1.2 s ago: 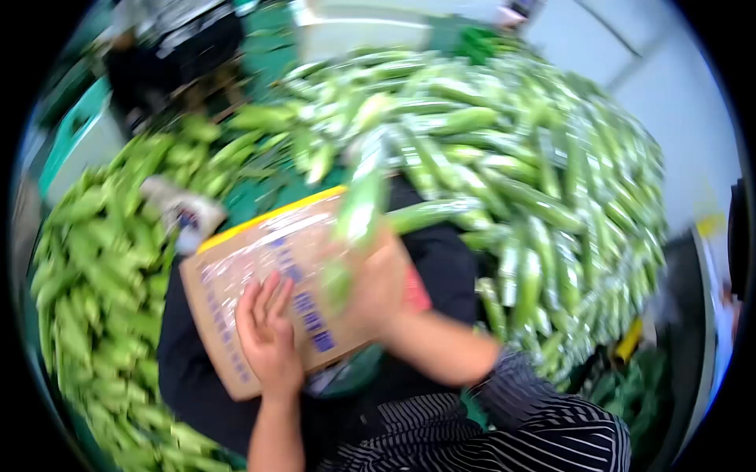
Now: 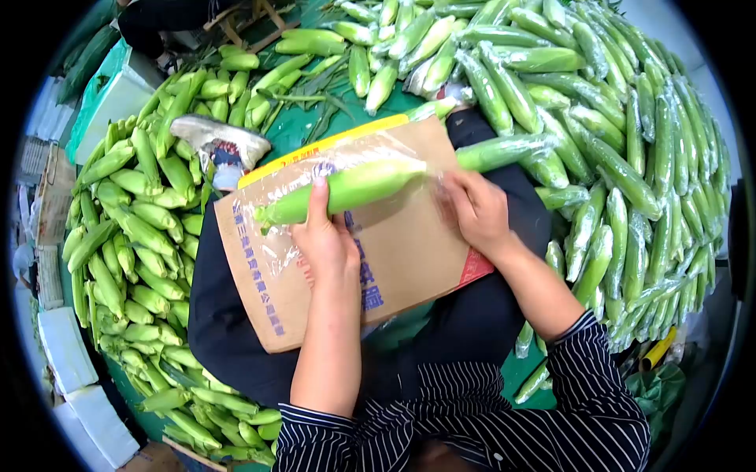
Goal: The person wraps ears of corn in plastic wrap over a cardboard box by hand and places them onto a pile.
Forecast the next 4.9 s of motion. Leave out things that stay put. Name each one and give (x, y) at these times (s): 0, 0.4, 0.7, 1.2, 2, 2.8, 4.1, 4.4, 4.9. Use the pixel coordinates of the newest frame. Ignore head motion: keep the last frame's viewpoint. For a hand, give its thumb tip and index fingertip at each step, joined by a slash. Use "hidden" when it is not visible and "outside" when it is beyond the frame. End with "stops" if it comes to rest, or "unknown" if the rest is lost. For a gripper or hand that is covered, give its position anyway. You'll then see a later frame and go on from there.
ear of corn in green husk: (345, 190) (309, 183) (338, 263) (329, 176) (413, 380) (608, 39) hidden hidden hidden
ear of corn in green husk: hidden hidden hidden hidden hidden (177, 235) (348, 189) (320, 187) (360, 268)
clear plastic wrap: (343, 171) (306, 208) (324, 210) (397, 146) (342, 201) (342, 201) (333, 211) (315, 220) (329, 217)
left hand: (320, 183)/(308, 178) (269, 260)/(257, 236) (257, 303)/(253, 290) (305, 157)/(297, 133) (386, 408)/(392, 376) (199, 230)/(187, 245) (339, 209)/(334, 168) (292, 270)/(274, 254) (321, 289)/(302, 269)
right hand: (439, 188)/(440, 173) (356, 190)/(346, 150) (386, 276)/(373, 230) (339, 204)/(333, 157) (388, 344)/(360, 311) (606, 49)/(630, 50) (390, 187)/(390, 157) (358, 200)/(344, 164) (371, 284)/(369, 236)

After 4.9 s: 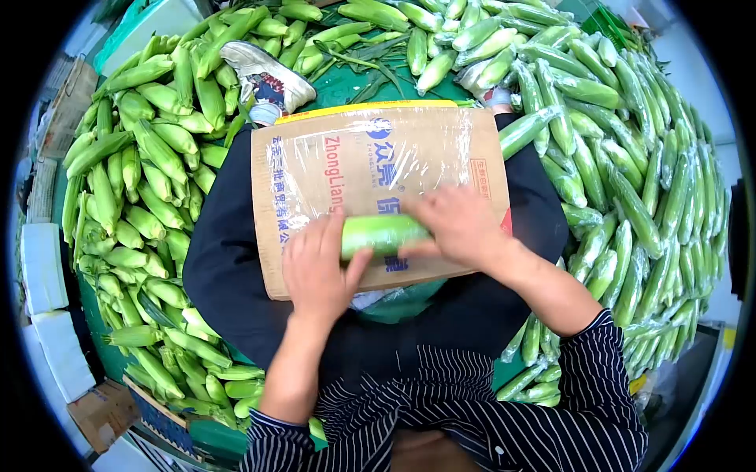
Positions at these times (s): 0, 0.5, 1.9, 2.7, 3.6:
ear of corn in green husk: (380, 234) (366, 161) (667, 93) hidden hidden
clear plastic wrap: (372, 171) (396, 119) (403, 146) (403, 146) (346, 144)
left hand: (357, 236)/(340, 211) (354, 155)/(375, 119) (173, 191)/(163, 198) (177, 252)/(159, 245) (304, 185)/(294, 163)
right hand: (406, 243)/(416, 195) (377, 171)/(385, 132) (618, 76)/(604, 71) (497, 211)/(494, 178) (409, 152)/(410, 113)

